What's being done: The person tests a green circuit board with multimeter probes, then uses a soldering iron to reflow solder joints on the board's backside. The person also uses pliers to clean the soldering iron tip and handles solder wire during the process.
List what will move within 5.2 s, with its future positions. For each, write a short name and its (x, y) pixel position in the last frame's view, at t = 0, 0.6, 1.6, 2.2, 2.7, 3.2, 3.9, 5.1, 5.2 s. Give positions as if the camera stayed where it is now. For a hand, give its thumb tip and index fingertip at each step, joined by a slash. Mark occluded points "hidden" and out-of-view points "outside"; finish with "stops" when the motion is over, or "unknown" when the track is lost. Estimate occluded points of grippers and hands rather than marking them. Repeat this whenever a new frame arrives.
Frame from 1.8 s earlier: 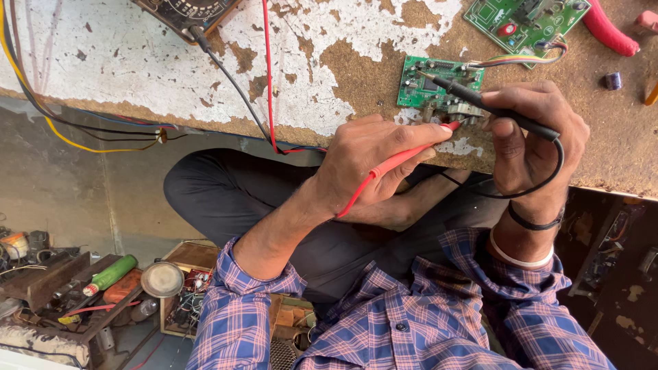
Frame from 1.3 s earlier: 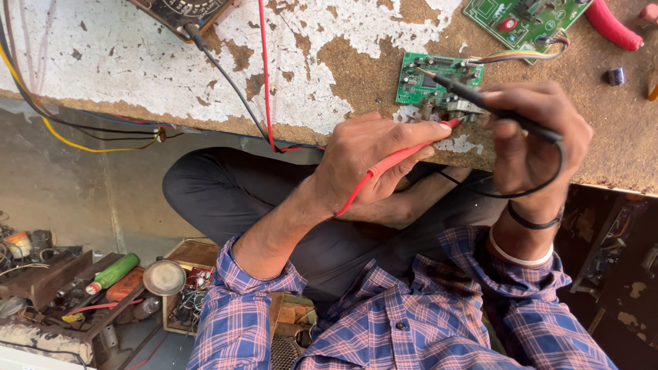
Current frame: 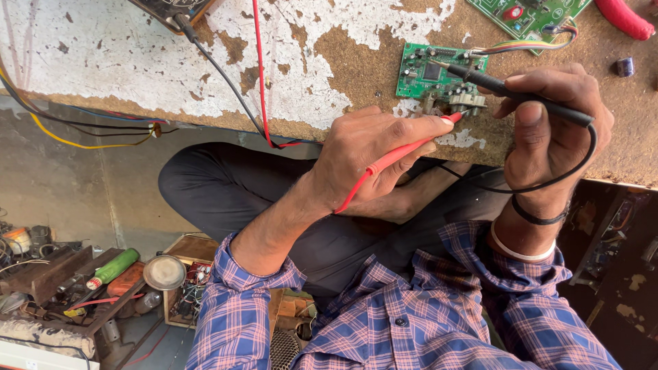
red multimeter probe: (411, 145) (410, 146) (409, 139) (411, 143) (419, 157) stops
black multimeter probe: (517, 95) (516, 96) (514, 96) (532, 108) (518, 101) (512, 99) (571, 108) (551, 110) (551, 109)
right hand: (522, 108)/(519, 87) (521, 107)/(517, 85) (518, 108)/(516, 90) (549, 124)/(539, 97) (530, 112)/(516, 95) (519, 111)/(510, 94) (602, 115)/(578, 91) (575, 113)/(555, 99) (574, 116)/(556, 97)

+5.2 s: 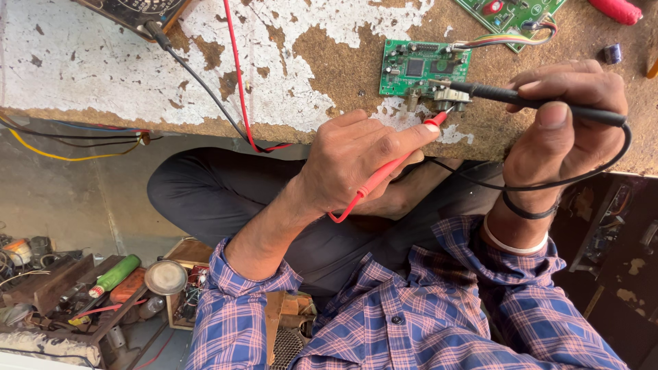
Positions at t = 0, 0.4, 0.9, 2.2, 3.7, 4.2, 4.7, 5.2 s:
black multimeter probe: (535, 102) (529, 94) (518, 94) (525, 92) (501, 93) (488, 96) (492, 92) (487, 92)
right hand: (557, 109)/(540, 88) (546, 101)/(531, 84) (528, 100)/(521, 84) (541, 98)/(528, 83) (509, 104)/(505, 85) (492, 105)/(490, 85) (492, 99)/(493, 81) (487, 101)/(487, 83)

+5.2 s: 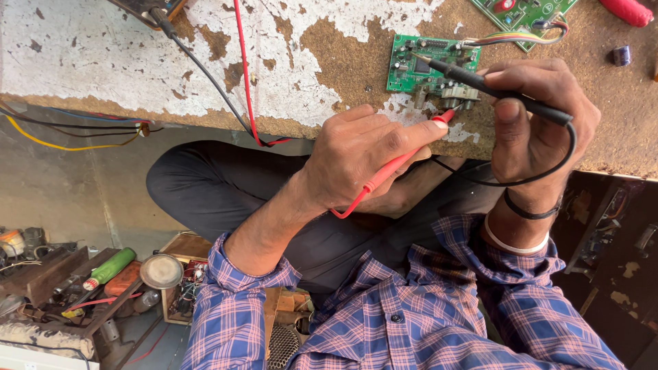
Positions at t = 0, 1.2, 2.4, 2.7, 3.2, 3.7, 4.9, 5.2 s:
red multimeter probe: (409, 151) (407, 151) (406, 152) (407, 151) (406, 153) (409, 152) (417, 166) (417, 167)
black multimeter probe: (498, 90) (509, 95) (492, 90) (490, 91) (487, 93) (493, 90) (523, 106) (496, 116)
left hand: (432, 151)/(439, 124) (428, 151)/(436, 125) (425, 158)/(436, 126) (429, 157)/(437, 127) (423, 157)/(437, 127) (429, 158)/(436, 127) (428, 158)/(440, 138) (429, 160)/(440, 139)
right hand: (499, 100)/(498, 82) (517, 110)/(508, 86) (494, 104)/(492, 83) (492, 107)/(492, 85) (484, 108)/(486, 86) (495, 106)/(494, 84) (537, 125)/(530, 94) (500, 133)/(495, 101)

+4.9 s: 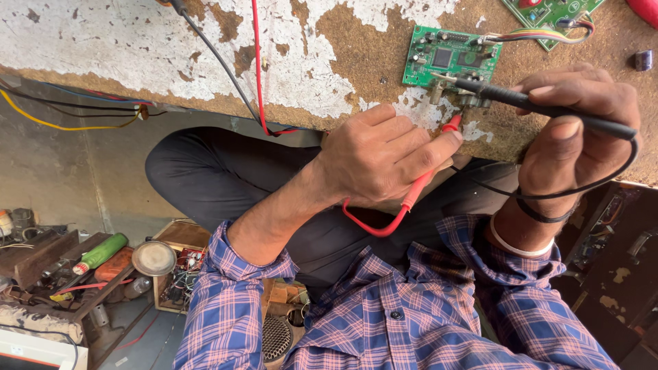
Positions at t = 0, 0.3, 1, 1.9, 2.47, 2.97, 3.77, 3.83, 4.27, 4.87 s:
red multimeter probe: (432, 162) (432, 163) (429, 162) (348, 20) (333, 27) (325, 39) (350, 50) (353, 47) (354, 40) (355, 42)
black multimeter probe: (543, 107) (515, 116) (503, 112) (575, 68) stops
left hand: (443, 155)/(459, 135) (443, 158)/(459, 136) (444, 162)/(458, 135) (327, 73)/outside (320, 84)/outside (313, 92)/(303, 6) (321, 92)/(332, 9) (322, 92)/(334, 11) (328, 82)/(343, 10) (334, 89)/(349, 20)
right hand: (561, 126)/(551, 94) (523, 132)/(516, 100) (504, 128)/(503, 102) (630, 86)/outside outside outside outside outside outside outside

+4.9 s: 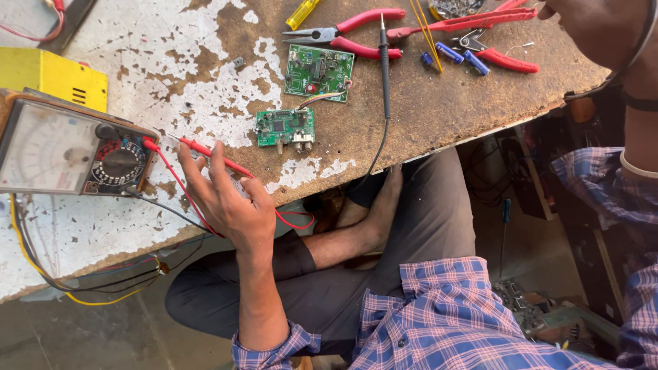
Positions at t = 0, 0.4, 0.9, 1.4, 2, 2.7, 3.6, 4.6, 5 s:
red multimeter probe: (214, 156) (192, 151) stops
red-handled soldering iron: hidden (528, 80) (483, 107) (316, 145) (355, 160) (362, 171) (376, 174) stops
small red-handled cutting pliers: (493, 53) (493, 53) (493, 53) (493, 53) (490, 59) (509, 82) (444, 129) (444, 134) (465, 126)
small green circuit board with jacks: (285, 127) (285, 127) (268, 128) (255, 123) stops
left hand: (242, 179)/(217, 143) (267, 169)/(246, 136) (260, 155)/(247, 129) (343, 185)/(349, 165) (368, 188)/(367, 170) (382, 194)/(365, 182) (381, 191)/(365, 177) stops
right hand: outside/(548, 4) (588, 72)/(554, 87) (536, 128)/(510, 128) (349, 194)/(341, 165) (496, 70)/(496, 56) (487, 85)/(506, 56) (454, 131)/(403, 89) (456, 151)/(423, 125) (475, 144)/(436, 132)

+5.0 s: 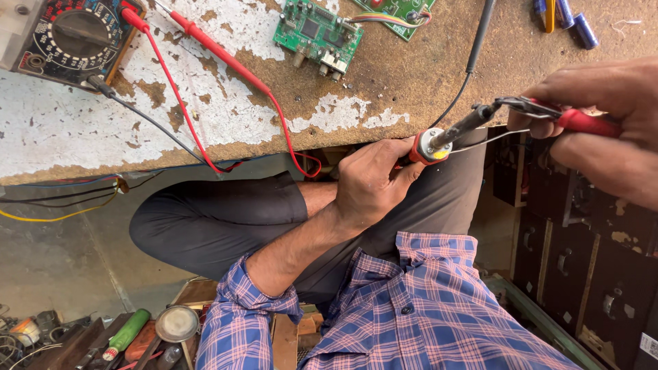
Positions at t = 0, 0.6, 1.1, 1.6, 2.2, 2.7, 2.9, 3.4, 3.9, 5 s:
red-handled soldering iron: (435, 144) (436, 143) (433, 142) (433, 143) (435, 139) (434, 134) (429, 135) (412, 139) (432, 149) (435, 154)
small red-handled cutting pliers: (560, 115) (621, 92) (537, 111) (537, 114) (551, 109) (582, 152) (458, 265) (435, 311) (586, 138) (547, 139)
right hand: (563, 139)/(517, 114) (577, 118)/(548, 76) (555, 121)/(525, 78) (548, 137)/(520, 94) (576, 137)/(527, 124) (521, 196)/(515, 187) (454, 307)/(455, 294) (447, 335)/(406, 299) (562, 136)/(553, 79) (534, 141)/(513, 95)

